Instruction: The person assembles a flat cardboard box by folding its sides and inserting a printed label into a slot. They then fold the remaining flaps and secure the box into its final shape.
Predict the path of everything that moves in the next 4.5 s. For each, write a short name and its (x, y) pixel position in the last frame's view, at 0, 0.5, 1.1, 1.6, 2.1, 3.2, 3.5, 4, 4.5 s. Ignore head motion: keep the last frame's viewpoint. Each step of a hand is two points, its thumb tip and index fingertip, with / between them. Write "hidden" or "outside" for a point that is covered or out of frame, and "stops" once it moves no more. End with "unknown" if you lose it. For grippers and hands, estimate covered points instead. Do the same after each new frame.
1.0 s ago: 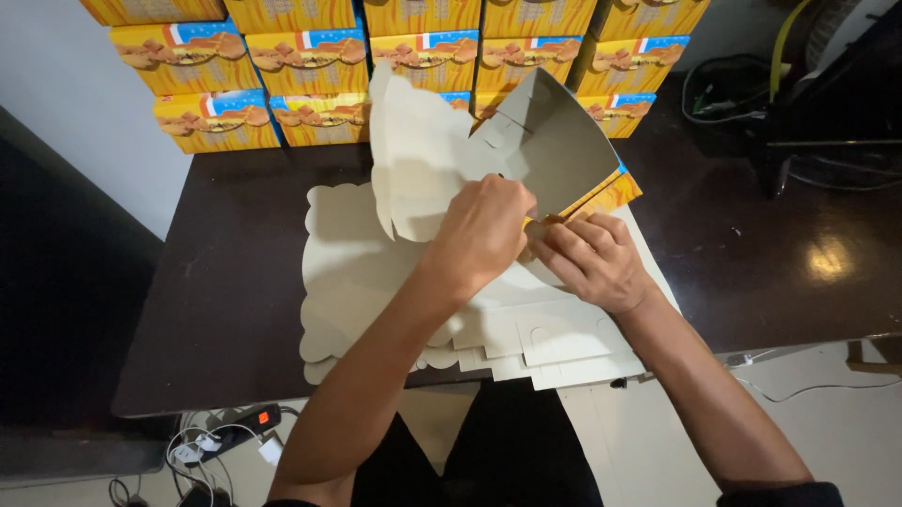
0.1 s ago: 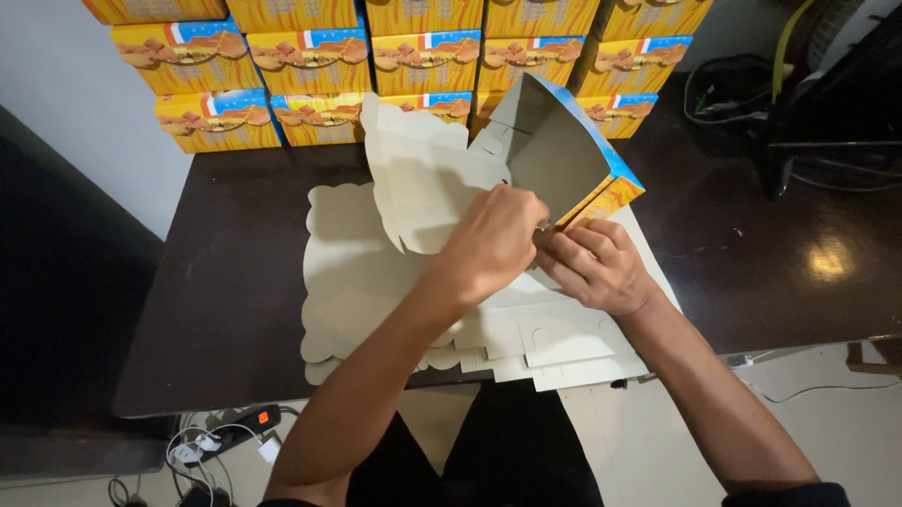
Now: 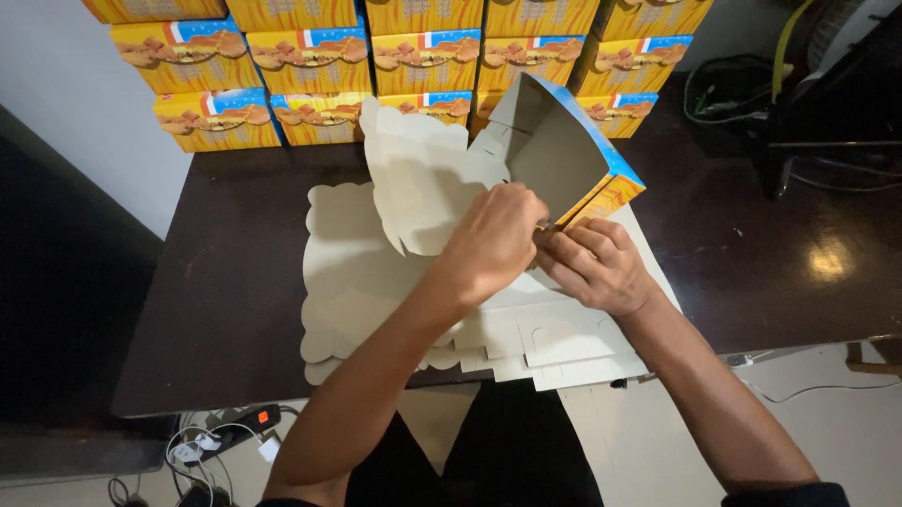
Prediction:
yellow and blue cardboard box: (514, 162) (516, 164) (508, 174) (508, 172) (508, 173) (510, 173) (512, 173) (511, 163) (541, 150)
left hand: (520, 227)/(520, 248) (527, 229)/(530, 261) (545, 254)/(529, 250) (535, 253)/(517, 245) (526, 237)/(516, 235) (544, 229)/(526, 231) (546, 218)/(538, 204) (550, 236)/(560, 181) (624, 256)/(654, 235)
right hand: (542, 255)/(536, 251) (538, 256)/(540, 252) (546, 246)/(558, 236) (622, 208)/(615, 206) (620, 208)/(607, 186) (585, 228)/(571, 196) (573, 237)/(565, 194) (544, 234)/(622, 170) (625, 180)/(680, 145)

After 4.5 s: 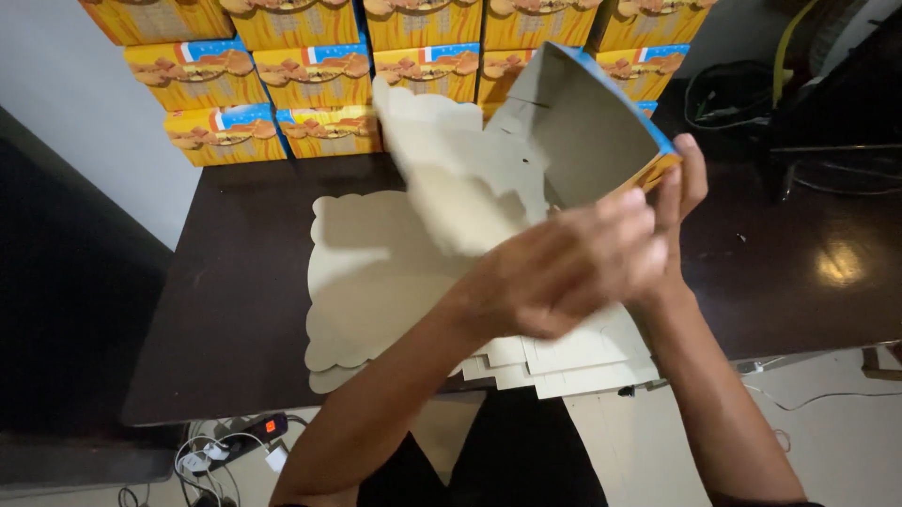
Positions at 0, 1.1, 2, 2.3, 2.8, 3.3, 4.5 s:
yellow and blue cardboard box: (536, 162) (489, 193) (398, 200) (354, 194) (371, 180) (348, 184) (412, 163)
left hand: (618, 265)/(645, 244) (597, 182)/(601, 120) (496, 140)/(484, 76) (471, 122)/(471, 78) (468, 142)/(476, 105) (473, 131)/(458, 125) (523, 95)/(506, 110)
right hand: (621, 189)/(674, 155) (593, 259)/(579, 179) (505, 166)/(508, 163) (481, 157)/(476, 165) (440, 222)/(443, 225) (473, 179)/(481, 168) (543, 149)/(551, 153)

